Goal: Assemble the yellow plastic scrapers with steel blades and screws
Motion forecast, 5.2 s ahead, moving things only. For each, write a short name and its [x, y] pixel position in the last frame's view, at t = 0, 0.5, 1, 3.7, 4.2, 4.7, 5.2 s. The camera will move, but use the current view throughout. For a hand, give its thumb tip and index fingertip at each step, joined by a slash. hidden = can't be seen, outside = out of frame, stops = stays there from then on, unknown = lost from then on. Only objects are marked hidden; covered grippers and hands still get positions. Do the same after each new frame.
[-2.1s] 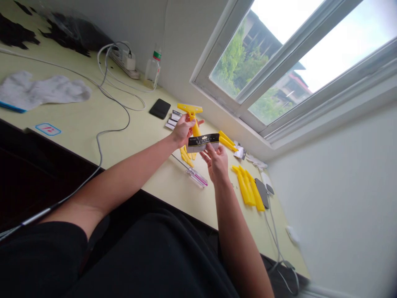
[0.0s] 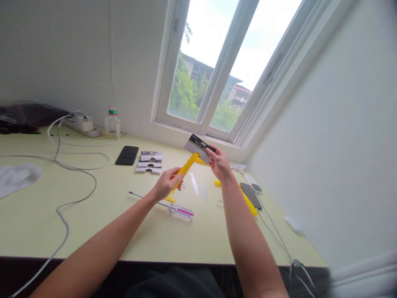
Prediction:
assembled yellow scraper: [187, 167] [201, 165] [208, 164] stops
black and white cardboard sleeve: [200, 149] [212, 160] [219, 166] [222, 168] stops
yellow scraper handle: [229, 195] [229, 195] [229, 195] [190, 190] [168, 188] [171, 201] [169, 201]
steel blade: [205, 192] [205, 192] [205, 192] [210, 194] [200, 175] [195, 171] [190, 172]
left hand: [186, 176]/[185, 180] [173, 170]/[176, 167] [185, 183]/[189, 182] [193, 159]/[197, 170] [178, 164]/[181, 174] [186, 176]/[184, 189] [185, 175]/[182, 189]

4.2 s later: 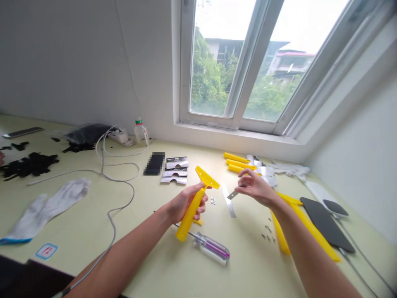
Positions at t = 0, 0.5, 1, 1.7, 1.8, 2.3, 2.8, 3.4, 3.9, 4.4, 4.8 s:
yellow scraper handle: [197, 201] [201, 218] [199, 217] [199, 221] [199, 220] [197, 221] [197, 219] [193, 211] [191, 205] [194, 207] [195, 207]
steel blade: [235, 193] [228, 192] [220, 191] [219, 189] [219, 189] [218, 190] [218, 190] [207, 181] [203, 177] stops
left hand: [203, 182]/[208, 193] [215, 200]/[213, 219] [212, 197]/[211, 217] [214, 201]/[218, 208] [214, 202]/[218, 208] [213, 201]/[217, 208] [213, 200]/[217, 206] [205, 192]/[209, 194] [202, 187]/[203, 193] stops
right hand: [236, 188]/[241, 178] [220, 189]/[223, 175] [215, 188]/[215, 188] [218, 187]/[215, 180] [219, 188]/[215, 180] [220, 189]/[215, 182] [225, 181]/[219, 177] [229, 189]/[227, 183] [206, 203]/[198, 193] [203, 197]/[201, 196] [207, 197]/[207, 200]

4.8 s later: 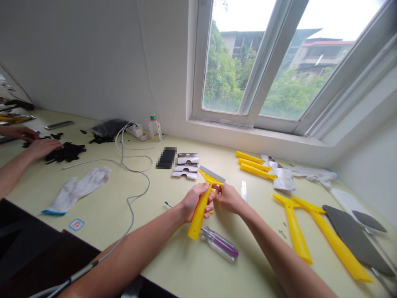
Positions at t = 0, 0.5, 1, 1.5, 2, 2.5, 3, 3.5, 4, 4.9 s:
yellow scraper handle: [203, 203] [204, 204] [205, 207] [206, 207] [206, 209] [207, 210] [207, 214] [207, 216] [206, 214] [205, 212]
steel blade: [213, 174] [214, 176] [216, 178] [217, 178] [217, 180] [218, 178] [221, 181] [219, 185] [215, 181] [214, 180]
yellow plastic clamp plate: [216, 190] [232, 168] [233, 172] [239, 174] [226, 180] [218, 183] [220, 187] [218, 190] [213, 185] [212, 185]
left hand: [210, 184]/[214, 190] [212, 186]/[217, 190] [214, 188]/[218, 192] [215, 189]/[219, 194] [216, 190]/[220, 194] [218, 192]/[222, 197] [219, 193]/[223, 201] [221, 192]/[219, 203] [218, 186]/[213, 198] [218, 187]/[212, 197]
right hand: [216, 194]/[215, 197] [239, 171]/[233, 169] [234, 174]/[238, 173] [242, 176]/[241, 176] [231, 184]/[231, 183] [223, 183]/[221, 184] [222, 187]/[219, 180] [223, 188]/[220, 189] [226, 182]/[221, 184] [223, 196]/[224, 198]

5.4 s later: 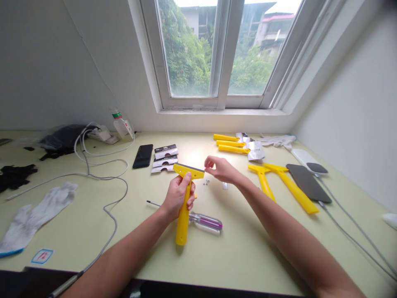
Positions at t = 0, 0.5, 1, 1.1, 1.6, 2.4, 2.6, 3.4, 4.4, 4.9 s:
yellow scraper handle: [185, 201] [188, 208] [189, 213] [189, 213] [189, 213] [199, 188] [196, 185] [187, 194] [187, 202] [188, 206]
steel blade: [190, 167] [189, 168] [196, 170] [197, 172] [197, 173] [212, 175] [208, 173] [194, 162] [196, 167] [202, 169]
yellow plastic clamp plate: [189, 172] [190, 175] [198, 180] [200, 182] [202, 183] hidden hidden hidden hidden hidden
small steel nut: [205, 170] [195, 176] hidden hidden hidden hidden hidden hidden hidden hidden
left hand: [194, 173]/[191, 184] [200, 179]/[198, 191] [205, 183]/[201, 195] [206, 184]/[202, 197] [206, 184]/[202, 198] [203, 191]/[201, 170] [200, 188]/[198, 168] [202, 180]/[197, 177] [201, 183]/[197, 185] [205, 187]/[200, 190]
right hand: [208, 169]/[207, 169] [196, 175]/[197, 177] [197, 178]/[194, 169] [197, 179]/[192, 167] [198, 179]/[191, 169] [207, 176]/[200, 162] [214, 170]/[208, 164] [259, 191]/[258, 192] [255, 193]/[257, 197] [233, 182]/[232, 184]

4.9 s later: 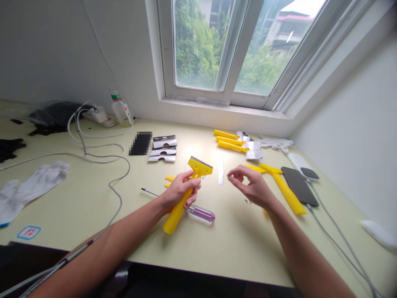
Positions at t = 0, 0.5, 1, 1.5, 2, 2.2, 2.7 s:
yellow scraper handle: [185, 196] [186, 202] [186, 203] [178, 185] [175, 181] [174, 181] [178, 186]
steel blade: [202, 162] [209, 170] [210, 171] [186, 153] [180, 148] [181, 149] [186, 155]
screwdriver with clear purple handle: [188, 208] [188, 208] [188, 208] [188, 209] [211, 194] [235, 180] [243, 163]
small steel screw: [228, 176] [214, 181] hidden hidden hidden hidden hidden
left hand: [204, 180]/[198, 182] [209, 191]/[207, 190] [208, 192]/[206, 190] [191, 169]/[186, 174] [185, 164]/[180, 170] [186, 165]/[181, 171] [191, 170]/[186, 174]
right hand: [231, 178]/[229, 180] [216, 183]/[215, 183] [215, 181]/[219, 174] [206, 214]/[203, 198] [226, 188]/[222, 184] [251, 163]/[248, 165] [266, 158]/[260, 159]

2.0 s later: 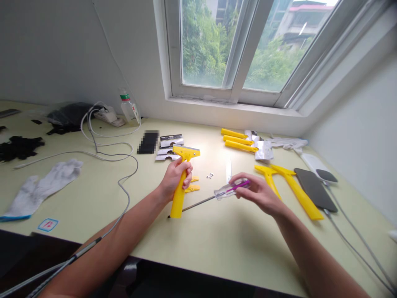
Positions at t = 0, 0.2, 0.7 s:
steel blade: [187, 147] [188, 148] [193, 154]
screwdriver with clear purple handle: [218, 195] [244, 180] [252, 163]
left hand: [192, 164]/[187, 169] [193, 165]/[188, 170] [198, 170]/[192, 173]
right hand: [235, 189]/[230, 184] [261, 164]/[258, 166] [278, 158]/[271, 159]

